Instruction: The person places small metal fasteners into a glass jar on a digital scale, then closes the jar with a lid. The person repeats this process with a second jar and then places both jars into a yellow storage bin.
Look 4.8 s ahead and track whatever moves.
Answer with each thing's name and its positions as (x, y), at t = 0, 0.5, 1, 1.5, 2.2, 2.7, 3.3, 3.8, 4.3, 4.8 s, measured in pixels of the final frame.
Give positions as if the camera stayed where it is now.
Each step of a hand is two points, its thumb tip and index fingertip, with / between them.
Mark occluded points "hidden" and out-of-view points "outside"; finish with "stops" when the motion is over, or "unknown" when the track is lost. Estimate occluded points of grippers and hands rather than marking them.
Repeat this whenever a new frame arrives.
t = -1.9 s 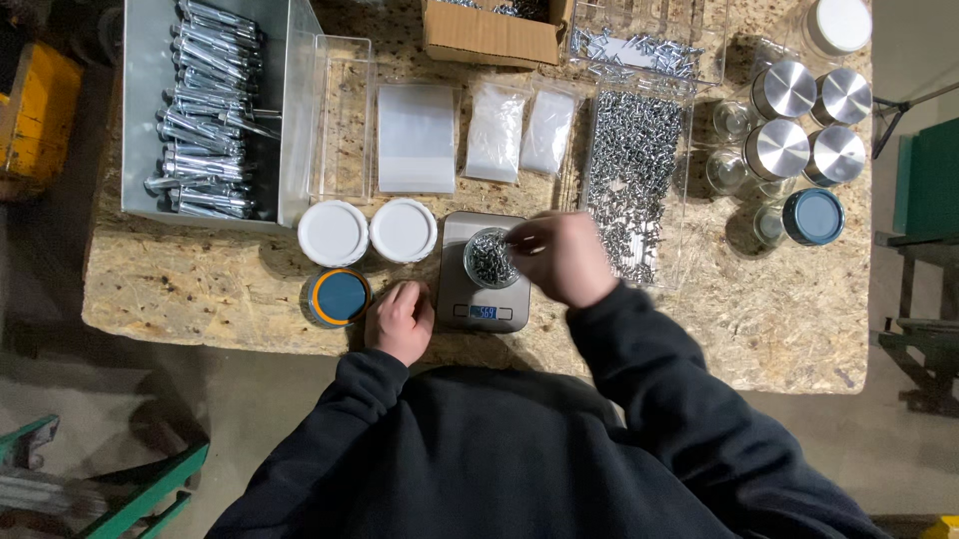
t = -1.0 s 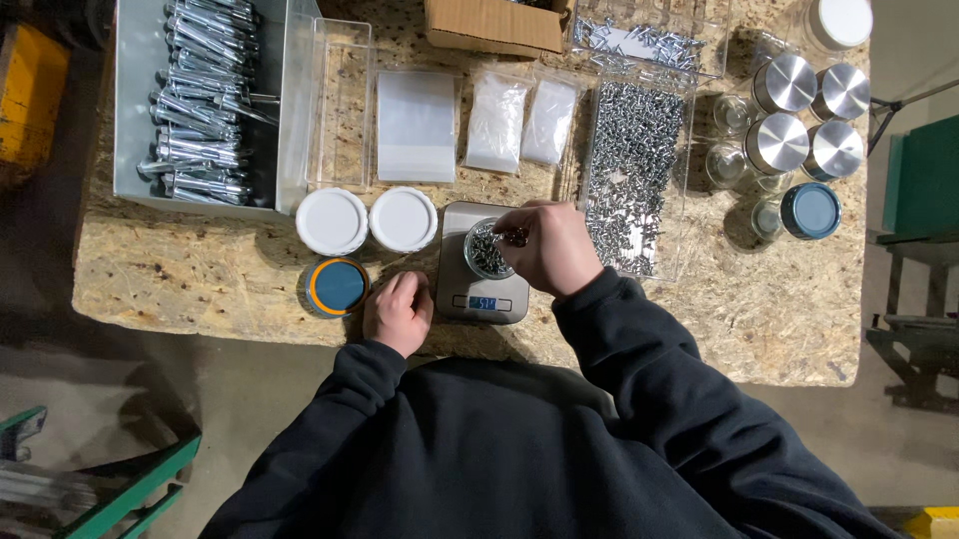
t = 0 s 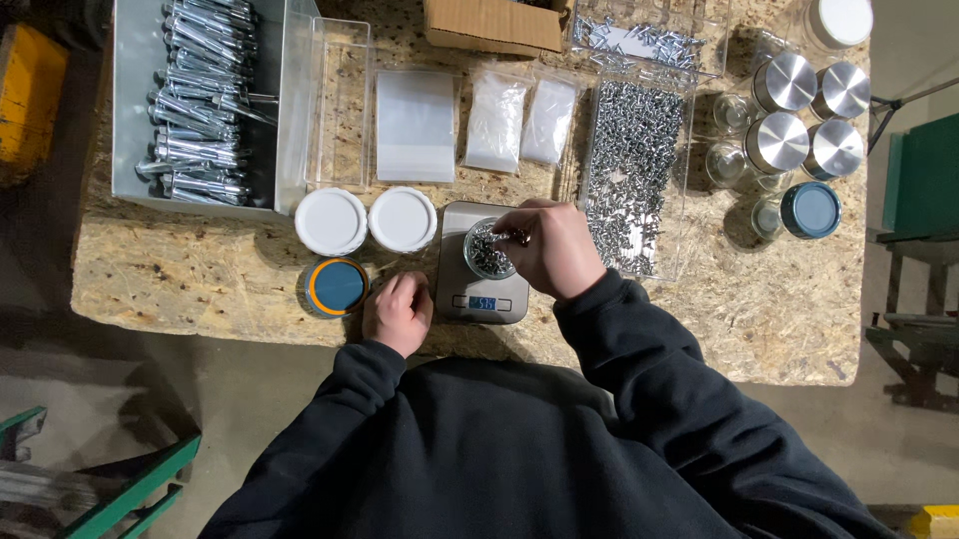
pinch of small metal fasteners: hidden hidden hidden hidden (615, 229) (566, 236) (521, 238) stops
right hand: (500, 246)/(495, 232) (484, 256)/(482, 242) (501, 257)/(483, 246) (602, 232)/(606, 203) (607, 234)/(607, 227) (550, 240)/(546, 229) (518, 243)/(511, 234) (515, 250)/(508, 242) stops

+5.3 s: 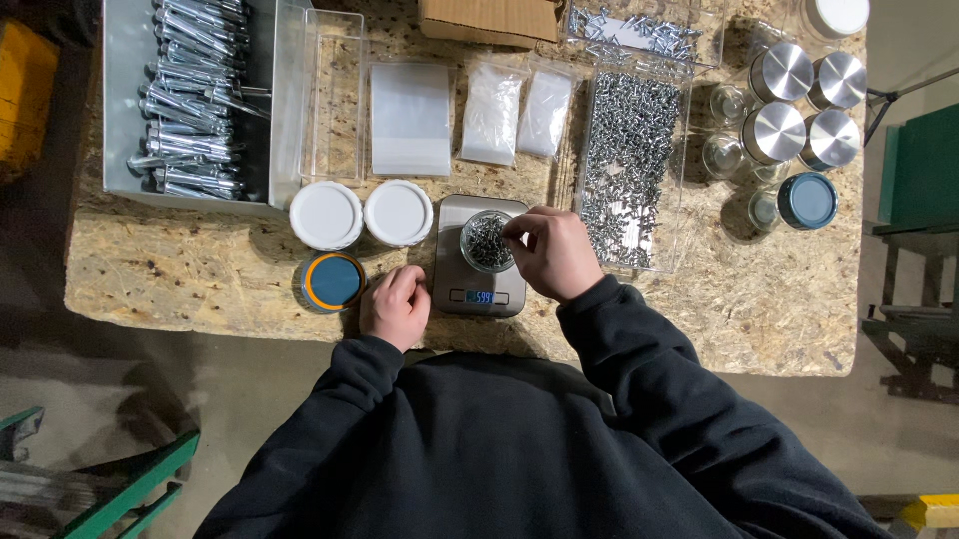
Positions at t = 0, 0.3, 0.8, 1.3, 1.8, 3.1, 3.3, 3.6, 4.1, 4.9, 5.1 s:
small glass jar: (489, 243) (489, 243) (489, 243) (489, 243) (489, 243) (535, 252) (525, 246) (521, 231) (526, 225) (527, 265) (527, 235)
blue lid with orange seal: (333, 280) (333, 280) (333, 280) (333, 280) (333, 280) (463, 248) (495, 240) (509, 226) (521, 220) (526, 262) (523, 232)
left hand: (419, 284)/(421, 283) (419, 285)/(423, 283) (419, 284)/(421, 285) (421, 282)/(423, 284) (360, 303)/(324, 273) (468, 286)/(470, 196) (493, 283)/(514, 182) (524, 266)/(513, 175) (515, 264)/(557, 171) (553, 311)/(553, 218) (569, 266)/(523, 166)
right hand: (509, 244)/(504, 240) (507, 246)/(502, 240) (550, 242)/(543, 230) (589, 271)/(581, 257) (533, 291)/(542, 240) (500, 287)/(550, 214) (494, 275)/(541, 204) (489, 264)/(529, 199) (479, 265)/(539, 181) (512, 312)/(508, 223) (509, 262)/(550, 194)

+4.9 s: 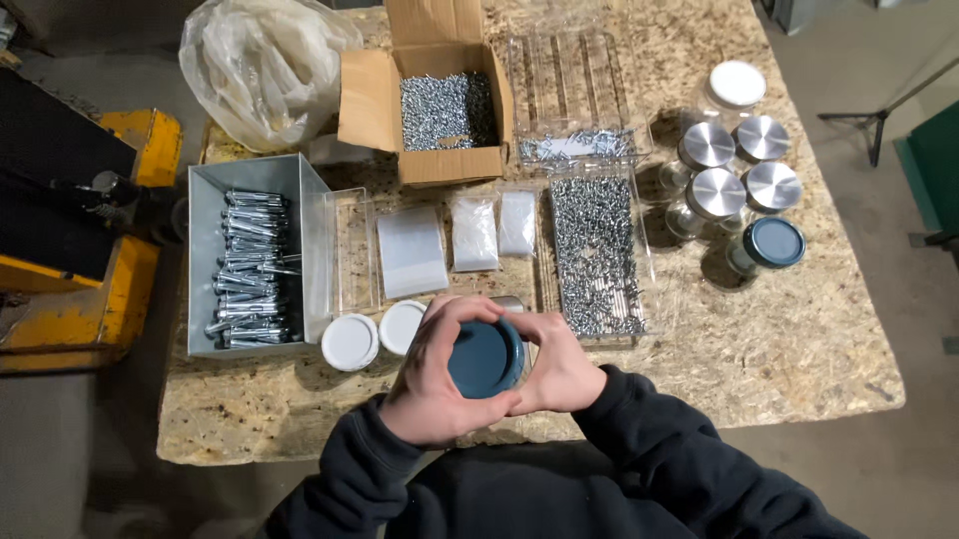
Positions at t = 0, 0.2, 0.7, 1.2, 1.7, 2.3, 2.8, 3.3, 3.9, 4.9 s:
small glass jar: (493, 358) (490, 333) (481, 355) (480, 357) (451, 389) (365, 398) stops
blue lid with orange seal: (484, 356) (483, 333) (474, 355) (472, 356) (440, 391) (362, 398) stops
small glass jar: (749, 252) (749, 252) (749, 252) (749, 252) (749, 252) (749, 252) (749, 252) (754, 273) (526, 363) (501, 346)
blue lid with orange seal: (775, 241) (775, 241) (775, 241) (775, 241) (775, 241) (775, 241) (775, 241) (764, 255) (510, 356) (441, 356)
left hand: (514, 392)/(493, 320) (527, 352)/(471, 284) (513, 383)/(484, 313) (512, 378)/(483, 319) (473, 416)/(426, 354) (393, 410)/(341, 380) (468, 363)/(461, 339) (502, 348)/(501, 334) (521, 378)/(536, 328) (419, 319)/(438, 318)
right hand: (488, 399)/(478, 326) (484, 357)/(503, 298) (465, 385)/(471, 320) (466, 379)/(480, 320) (454, 417)/(443, 355) (581, 343)/(580, 329) (735, 285)/(780, 286) (720, 264)/(786, 249) (518, 414)/(503, 361) (501, 368)/(496, 311)

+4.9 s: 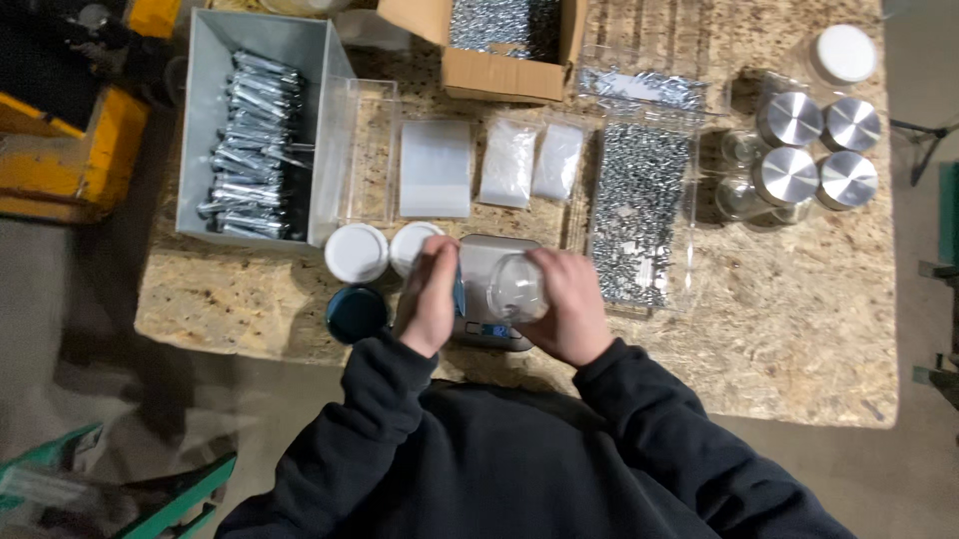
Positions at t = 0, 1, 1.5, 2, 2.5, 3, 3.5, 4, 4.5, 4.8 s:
small glass jar: (518, 289) (522, 303) (508, 279) stops
blue lid with orange seal: (457, 287) (357, 255) stops
pinch of small metal fasteners: hidden hidden hidden hidden hidden hidden hidden (620, 260) (665, 235) (628, 237)
left hand: (443, 243)/(460, 246) (387, 281)/(350, 271) (466, 339)/(470, 324) (455, 331)/(459, 317) (446, 327)/(453, 320) stops
right hand: (513, 311)/(524, 251) (499, 335)/(527, 269) (486, 309)/(518, 248) (594, 283)/(599, 237) (609, 281)/(611, 259) (617, 286)/(605, 272) (616, 275)/(612, 269) (617, 266)/(621, 262) (655, 239)/(659, 232) (608, 239)/(620, 227)

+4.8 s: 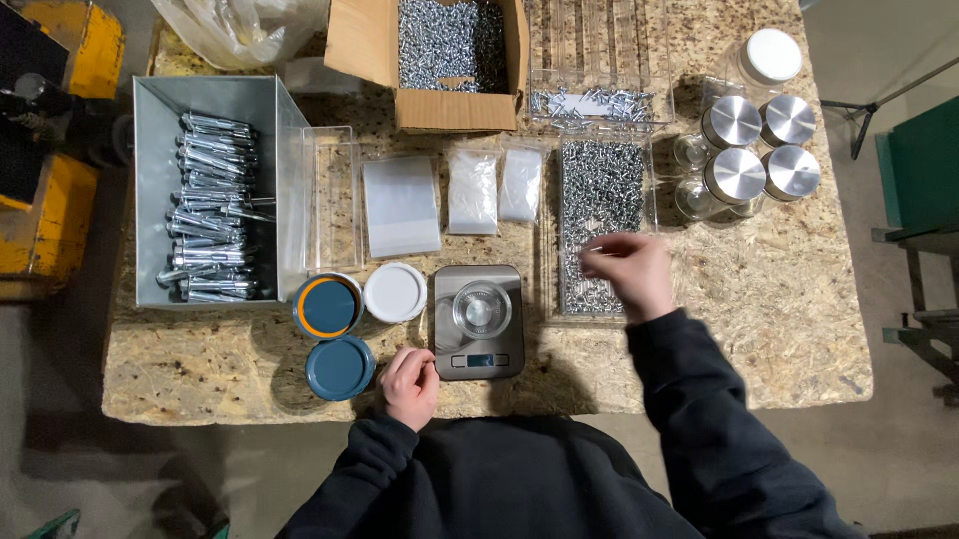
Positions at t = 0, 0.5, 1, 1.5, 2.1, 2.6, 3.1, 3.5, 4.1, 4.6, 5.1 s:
pinch of small metal fasteners: (595, 255) (467, 308) (474, 313) stops
pinch of small metal fasteners: hidden hidden hidden hidden hidden hidden hidden hidden (575, 226) (614, 234) (521, 284)
right hand: (575, 259)/(586, 246) (468, 317)/(471, 319) (473, 319)/(462, 315) (508, 252)/(502, 237) (512, 278)/(507, 271) (494, 304)/(491, 295) (573, 222)/(564, 164) (569, 236)/(569, 207) (567, 238)/(573, 213) (597, 239)/(599, 229) (507, 299)/(502, 279)

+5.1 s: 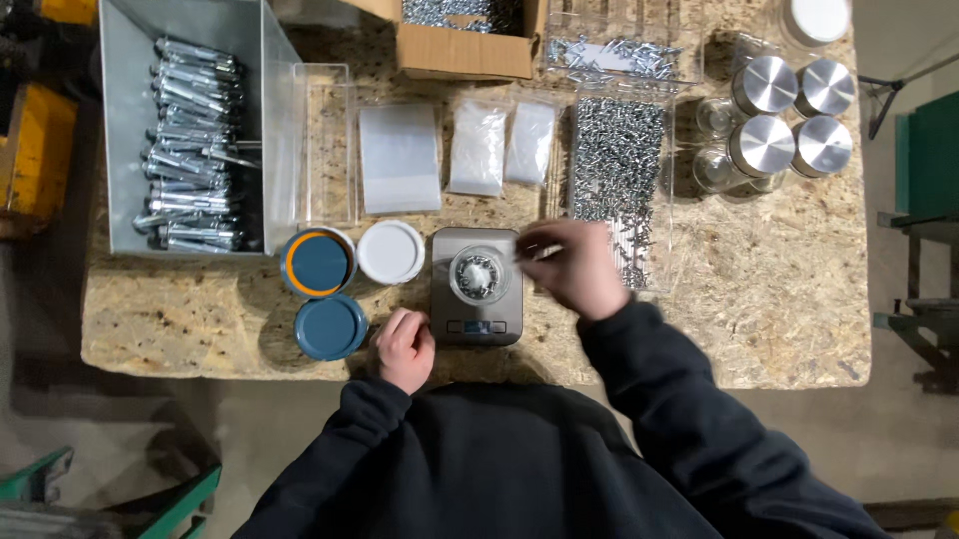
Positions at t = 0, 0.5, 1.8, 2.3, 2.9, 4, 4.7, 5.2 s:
pinch of small metal fasteners: hidden hidden hidden (582, 253) (608, 238) (461, 273) hidden hidden
right hand: (514, 265)/(511, 244) (478, 279)/(479, 280) (581, 264)/(576, 230) (585, 263)/(571, 250) (603, 246)/(602, 234) (468, 282)/(466, 287) (615, 198)/(619, 147) (611, 178)/(609, 163)

